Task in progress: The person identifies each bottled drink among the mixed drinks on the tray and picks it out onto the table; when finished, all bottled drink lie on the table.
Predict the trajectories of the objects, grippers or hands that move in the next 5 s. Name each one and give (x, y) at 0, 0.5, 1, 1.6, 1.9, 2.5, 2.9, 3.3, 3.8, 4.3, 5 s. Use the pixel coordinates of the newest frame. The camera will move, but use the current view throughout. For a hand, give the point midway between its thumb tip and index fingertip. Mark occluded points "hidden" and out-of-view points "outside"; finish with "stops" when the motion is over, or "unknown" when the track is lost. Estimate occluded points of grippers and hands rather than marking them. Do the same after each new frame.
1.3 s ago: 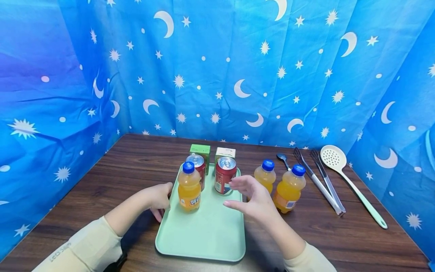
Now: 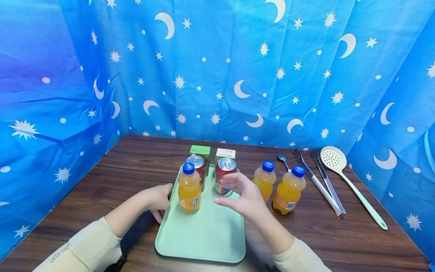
right hand: (222, 187) (219, 185) (213, 182) (209, 179) unknown

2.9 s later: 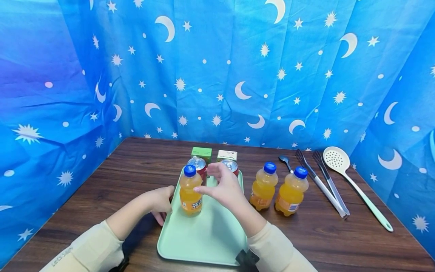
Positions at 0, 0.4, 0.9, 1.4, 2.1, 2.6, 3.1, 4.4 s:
right hand: (205, 175) (203, 175) (200, 174) (198, 174) (196, 174) (195, 175) (193, 176) (191, 179)

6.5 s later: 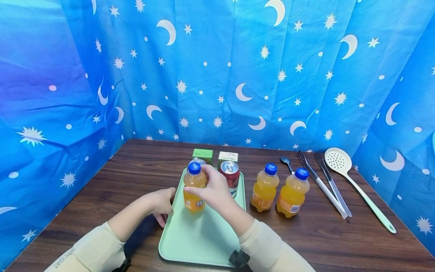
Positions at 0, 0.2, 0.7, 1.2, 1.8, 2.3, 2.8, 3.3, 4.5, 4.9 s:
orange soda bottle with blue cap: (195, 190) (196, 191) (198, 192) (201, 193) (203, 194) (204, 196) (206, 197) (207, 200) (212, 203) (214, 203)
right hand: (194, 177) (195, 177) (197, 179) (200, 180) (202, 180) (203, 182) (205, 183) (206, 185) (211, 188) (213, 189)

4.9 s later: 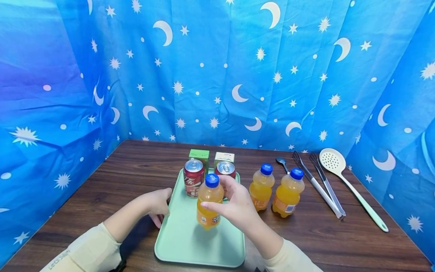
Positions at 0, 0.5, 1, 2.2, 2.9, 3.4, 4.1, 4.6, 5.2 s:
orange soda bottle with blue cap: (210, 203) (211, 204) (213, 205) (218, 207) (223, 209) (227, 210) (234, 210) (240, 210) (245, 212)
right hand: (210, 189) (211, 190) (213, 191) (218, 192) (223, 194) (226, 195) (235, 197) (241, 197) (247, 198)

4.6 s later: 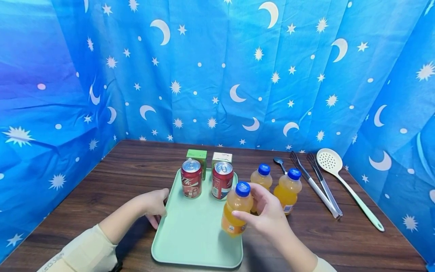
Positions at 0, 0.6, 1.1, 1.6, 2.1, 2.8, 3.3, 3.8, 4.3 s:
orange soda bottle with blue cap: (238, 211) (243, 213) (251, 213) (258, 214) (262, 215) (264, 218) (264, 217) (264, 217) hidden
right hand: (239, 198) (245, 199) (253, 198) (260, 199) (264, 201) (266, 204) stops

